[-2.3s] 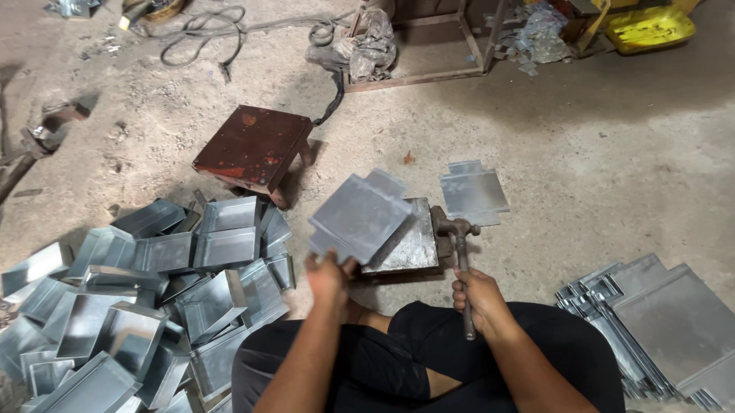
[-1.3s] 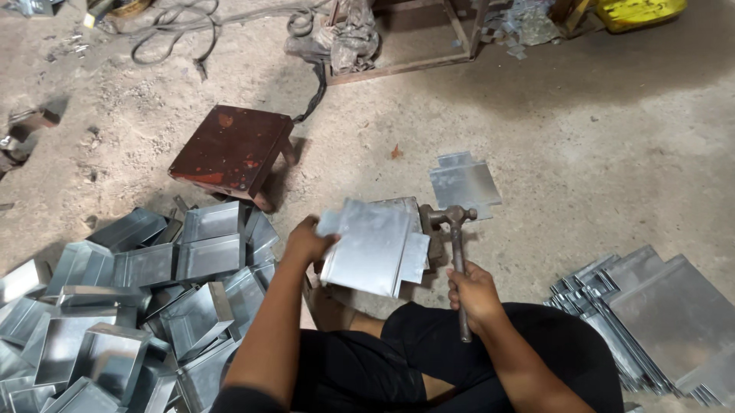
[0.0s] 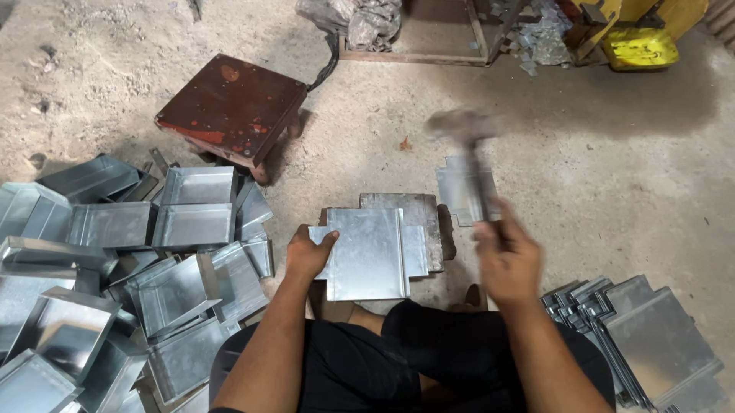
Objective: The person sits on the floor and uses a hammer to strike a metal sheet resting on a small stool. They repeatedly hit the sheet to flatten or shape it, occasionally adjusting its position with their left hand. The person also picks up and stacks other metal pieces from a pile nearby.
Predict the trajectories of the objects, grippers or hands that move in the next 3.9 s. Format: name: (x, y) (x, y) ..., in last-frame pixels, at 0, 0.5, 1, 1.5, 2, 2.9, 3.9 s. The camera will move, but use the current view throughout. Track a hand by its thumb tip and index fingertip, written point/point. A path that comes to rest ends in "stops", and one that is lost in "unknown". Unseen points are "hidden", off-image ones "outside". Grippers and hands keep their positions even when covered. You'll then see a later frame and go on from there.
ball-peen hammer: (477, 170) (440, 208) (420, 226) (491, 220) (630, 183) (688, 288) (493, 244)
right hand: (479, 228)/(486, 201) (448, 236)/(456, 217) (435, 251)/(443, 222) (469, 246)/(478, 227) (546, 239)/(560, 210) (637, 301)/(608, 273) (474, 249)/(503, 221)

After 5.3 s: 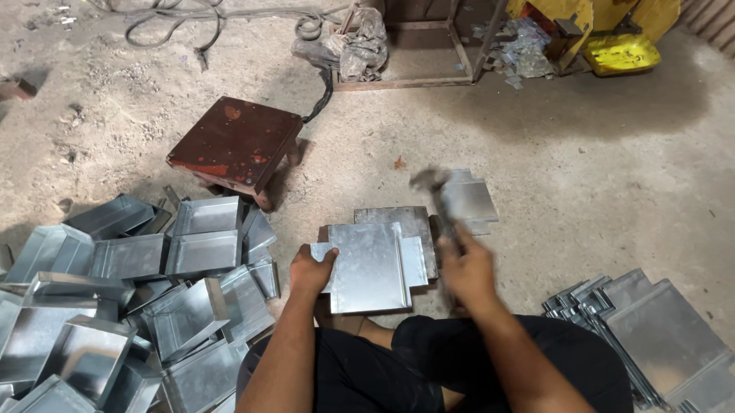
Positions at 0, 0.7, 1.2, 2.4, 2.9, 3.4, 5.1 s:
ball-peen hammer: (446, 215) (512, 175) (460, 191) (441, 215) (419, 250) (442, 253) (478, 258)
right hand: (443, 243)/(454, 222) (492, 219)/(497, 202) (456, 228)/(472, 203) (442, 252)/(452, 225) (429, 274)/(432, 253) (443, 270)/(449, 251) (456, 275)/(459, 259)

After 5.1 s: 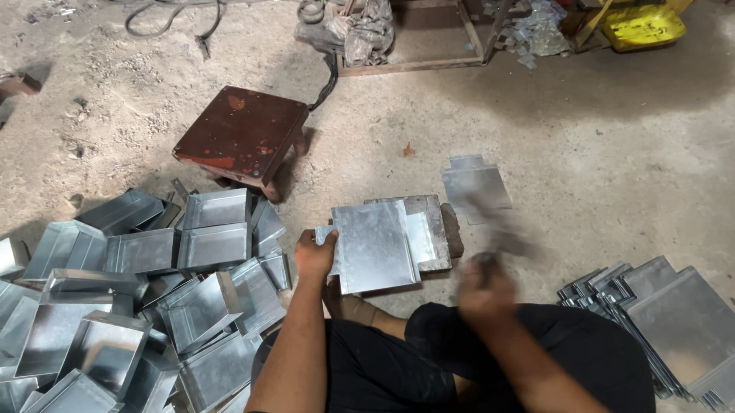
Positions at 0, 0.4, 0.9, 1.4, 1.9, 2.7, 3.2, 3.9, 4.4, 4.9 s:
ball-peen hammer: (491, 247) (542, 170) (488, 175) (439, 232) (429, 258) (484, 191) (447, 240) (462, 211) (453, 242) (424, 264)
right hand: (469, 265)/(472, 248) (511, 229)/(523, 202) (482, 221)/(494, 193) (451, 260)/(459, 226) (441, 279)/(444, 254) (480, 239)/(489, 215) (451, 266)/(459, 241) (472, 252)/(482, 227) (453, 270)/(463, 248) (446, 284)/(450, 260)

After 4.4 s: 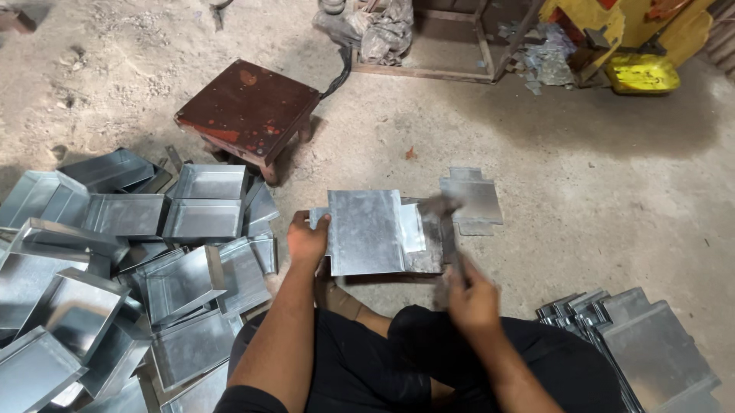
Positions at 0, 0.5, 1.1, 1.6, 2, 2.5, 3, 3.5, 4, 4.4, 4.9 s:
ball-peen hammer: (451, 243) (420, 261) (416, 270) (565, 302) (502, 205) (467, 229) (430, 258) (459, 268) (596, 287) (512, 208) (437, 239)
flat metal sheet with tabs: (365, 232) (365, 231) (363, 233) (361, 229) (359, 227) (359, 224) (358, 225) (357, 224) (357, 223) (354, 220) (351, 217)
left hand: (327, 215)/(310, 214) (325, 215)/(310, 216) (323, 216)/(309, 217) (319, 214)/(306, 216) (316, 211)/(302, 214) (314, 211)/(301, 213) (313, 211)/(301, 215) (311, 210)/(298, 214) (310, 209)/(299, 213) (306, 208)/(297, 212) (303, 205)/(293, 210)
right hand: (448, 271)/(460, 251) (439, 283)/(447, 260) (428, 298)/(433, 274) (481, 292)/(501, 269) (489, 264)/(499, 241) (468, 266)/(477, 247) (438, 292)/(443, 270) (459, 282)/(471, 261) (503, 283)/(511, 271) (498, 264)/(512, 241) (450, 281)/(458, 254)

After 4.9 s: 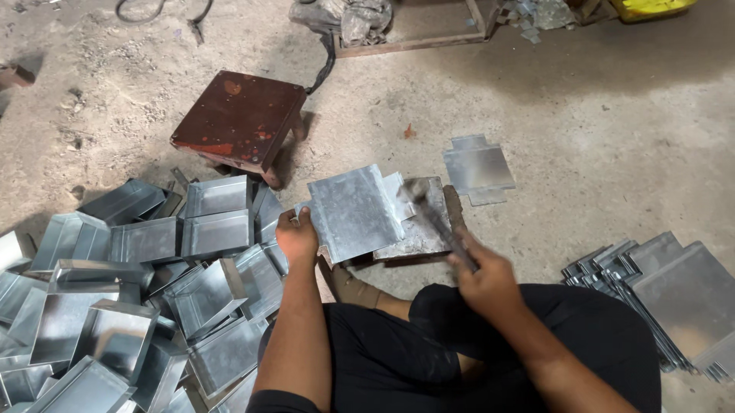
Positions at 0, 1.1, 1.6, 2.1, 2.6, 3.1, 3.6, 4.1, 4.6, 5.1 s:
ball-peen hammer: (438, 223) (434, 253) (473, 197) (454, 200) (447, 204) (437, 207) (441, 206) (445, 204) (443, 195) (448, 202)
left hand: (305, 209)/(296, 215) (314, 214)/(294, 203) (317, 213)/(310, 195) (320, 209)/(309, 194) (319, 208)/(305, 194) (317, 207)/(303, 193) stops
right hand: (456, 262)/(461, 234) (449, 284)/(452, 260) (463, 221)/(467, 201) (451, 221)/(460, 191) (451, 220)/(456, 195) (447, 227)/(447, 198) (446, 227)/(447, 202) (451, 224)/(455, 201) stops

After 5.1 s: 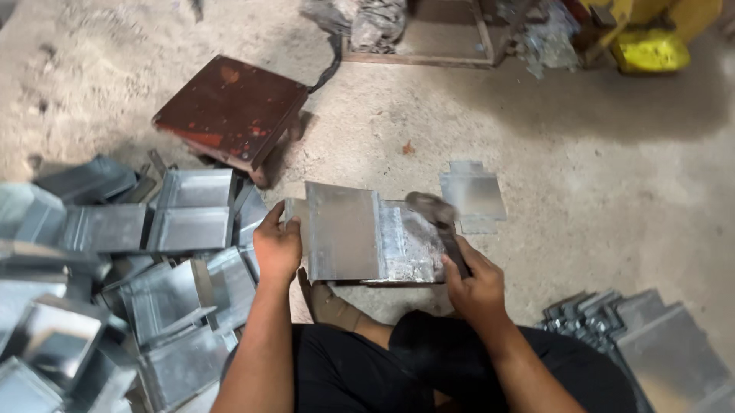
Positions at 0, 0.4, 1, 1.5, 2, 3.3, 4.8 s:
ball-peen hammer: (444, 233) (446, 228) (459, 240) (427, 253) (461, 239) (693, 304) (444, 225)
flat metal sheet with tabs: (345, 233) (341, 231) (339, 226) (336, 226) (355, 214) (369, 262) (365, 250)
left hand: (296, 219)/(284, 202) (292, 220)/(281, 201) (289, 215)/(278, 200) (286, 214)/(273, 200) (308, 224)/(306, 222) (343, 255)/(306, 232) (334, 241)/(300, 240)
right hand: (446, 260)/(454, 237) (446, 262)/(453, 240) (451, 266)/(458, 241) (435, 274)/(436, 252) (461, 262)/(461, 259) (623, 296)/(634, 266) (451, 252)/(461, 224)

